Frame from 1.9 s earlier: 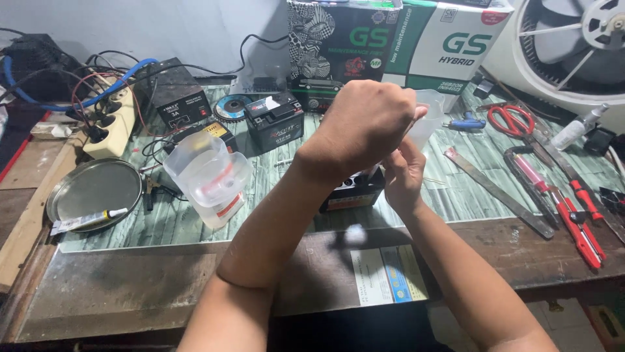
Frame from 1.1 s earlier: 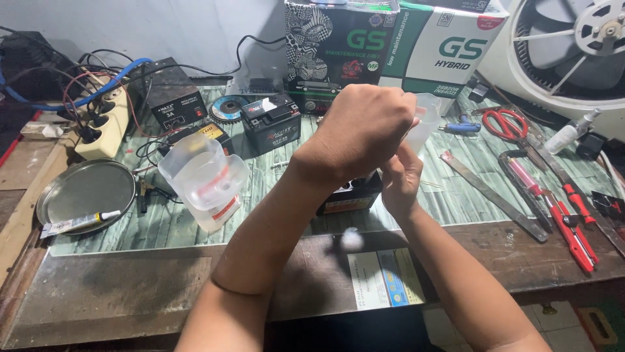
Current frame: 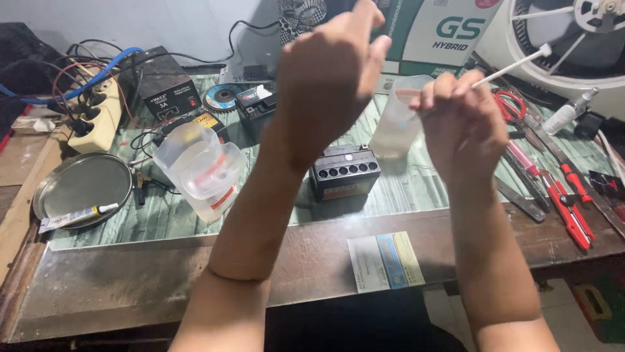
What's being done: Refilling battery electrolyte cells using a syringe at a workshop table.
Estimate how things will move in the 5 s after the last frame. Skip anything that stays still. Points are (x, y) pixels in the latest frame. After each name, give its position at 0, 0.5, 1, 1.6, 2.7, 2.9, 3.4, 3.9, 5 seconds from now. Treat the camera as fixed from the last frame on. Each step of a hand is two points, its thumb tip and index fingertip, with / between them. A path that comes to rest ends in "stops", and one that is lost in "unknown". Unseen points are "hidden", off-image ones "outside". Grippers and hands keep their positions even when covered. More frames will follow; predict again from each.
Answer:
thin syringe with white plunger: (471, 86) (487, 41) (474, 47) (455, 61) (404, 138) (399, 143) (377, 138) (388, 142) hidden
left hand: (386, 44)/(378, 34) (374, 38)/(343, 49) (378, 81)/(340, 79) (339, 21)/(311, 15) (351, 185)/(330, 148) (351, 188)/(329, 147) (350, 184)/(328, 149) (343, 163)/(328, 152) (384, 142)/(381, 134)
right hand: (474, 98)/(454, 100) (575, 2)/(487, 46) (492, 18)/(475, 33) (461, 51)/(446, 54) (431, 125)/(399, 118) (425, 126)/(394, 119) (378, 134)/(363, 133) (391, 131)/(368, 129) (396, 136)/(383, 160)

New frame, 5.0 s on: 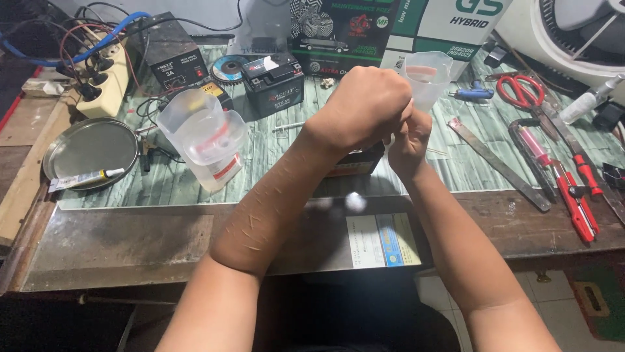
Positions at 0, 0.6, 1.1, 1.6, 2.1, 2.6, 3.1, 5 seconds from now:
thin syringe with white plunger: hidden (414, 115) (411, 112) (408, 110) (405, 108) (406, 109) (410, 102) hidden
left hand: (390, 118)/(387, 109) (432, 98)/(412, 88) (399, 109)/(390, 107) (403, 95)/(405, 91) (418, 83)/(404, 84) (434, 76)/(413, 71) (449, 59)/(411, 26) (369, 5)/(328, 50)
right hand: (402, 111)/(387, 137) (422, 109)/(397, 124) (406, 122)/(393, 129) (401, 112)/(386, 136) (397, 116)/(383, 139) (393, 115)/(380, 130) (412, 104)/(394, 112) unknown

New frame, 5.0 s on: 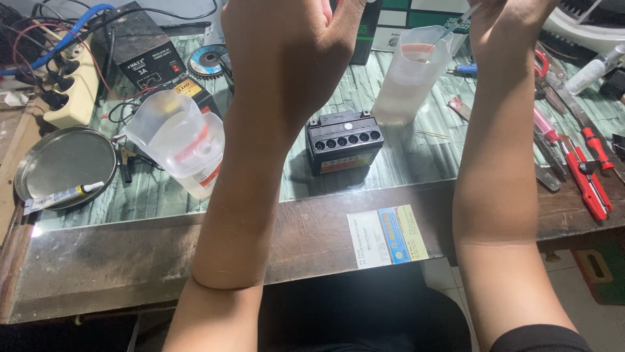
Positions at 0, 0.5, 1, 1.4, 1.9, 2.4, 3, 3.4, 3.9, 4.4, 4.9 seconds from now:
left hand: outside/(310, 38) outside/(300, 33) (402, 51)/(382, 40) (409, 71)/(386, 57) (405, 71)/(382, 60) (403, 74)/(382, 61) (409, 72)/(383, 59) (390, 88)/(395, 61) (391, 85)/(381, 85) (390, 92)/(385, 96) (390, 92)/(390, 91)

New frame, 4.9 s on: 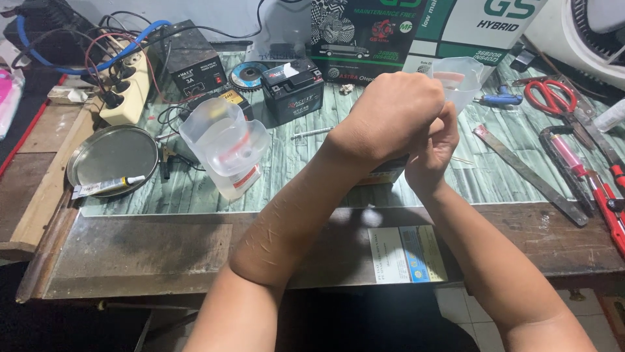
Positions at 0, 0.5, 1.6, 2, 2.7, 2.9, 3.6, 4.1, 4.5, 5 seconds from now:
left hand: (419, 115)/(420, 113) (417, 116)/(422, 113) (431, 99)/(422, 99) (434, 101)/(424, 96) (423, 95)/(428, 92) (430, 93)/(430, 90) (438, 91)/(432, 81) (457, 80)/(435, 79) (455, 80)/(438, 76) (448, 73)/(443, 74)
right hand: (425, 133)/(420, 129) (422, 136)/(416, 127) (418, 128)/(417, 128) (423, 135)/(420, 135) (418, 128)/(423, 133) (417, 128)/(423, 135) (416, 125)/(422, 130) (416, 126)/(419, 124) (416, 124)/(416, 117) (418, 128)/(420, 100)

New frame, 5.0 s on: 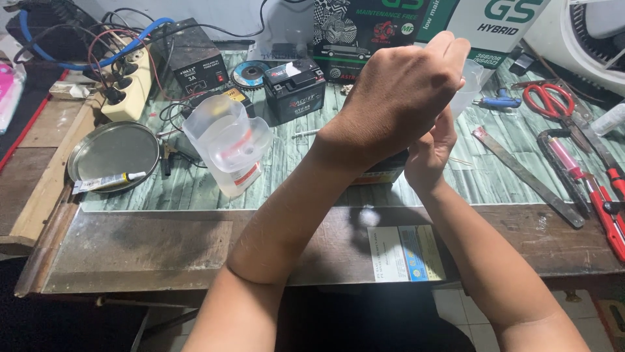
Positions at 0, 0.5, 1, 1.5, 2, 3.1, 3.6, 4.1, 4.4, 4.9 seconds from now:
thin syringe with white plunger: hidden (422, 118) (427, 107) (534, 37) (510, 46) (510, 49) (401, 116) (399, 125) stops
left hand: (451, 74)/(447, 74) (450, 83)/(434, 66) (424, 61)/(416, 58) (362, 41)/(346, 51) (382, 38)/(357, 52) (384, 41)/(357, 56) (381, 40)/(356, 62) (385, 39)/(360, 57) (386, 39)/(361, 54) (389, 42)/(363, 64)
right hand: (421, 128)/(423, 100) (416, 123)/(416, 126) (421, 116)/(420, 115) outside outside/(573, 19) outside/(562, 14) (428, 73)/(428, 98) (414, 98)/(418, 117) (424, 97)/(425, 116) (429, 97)/(427, 119)

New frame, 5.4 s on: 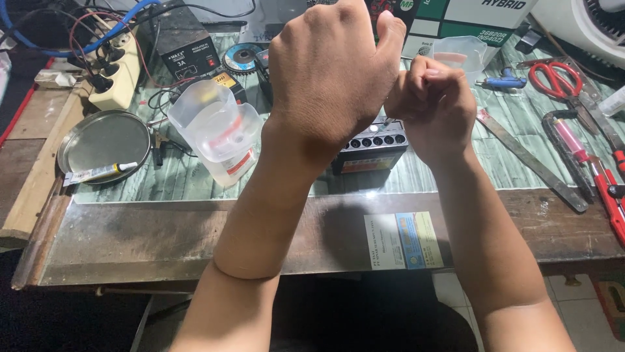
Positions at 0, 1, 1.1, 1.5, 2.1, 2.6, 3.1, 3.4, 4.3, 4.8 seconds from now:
thin syringe with white plunger: (394, 111) (388, 102) (391, 102) (386, 104) (380, 106) (384, 105) (380, 102) stops
left hand: (379, 17)/(354, 44) (389, 106)/(384, 102) (382, 125)/(377, 120) (376, 127)/(385, 109) (367, 127)/(383, 105) (373, 131)/(386, 109) (368, 132)/(386, 108) (369, 132)/(384, 105) (361, 136)/(380, 104) (370, 139)/(381, 104)
right hand: (426, 76)/(425, 100) (385, 94)/(398, 102) (384, 98)/(394, 106) (389, 89)/(394, 94) (368, 102)/(410, 104) (382, 105)/(420, 107) (379, 102)/(423, 98) (375, 101)/(416, 100) (370, 101)/(412, 99) (376, 96)/(416, 94)

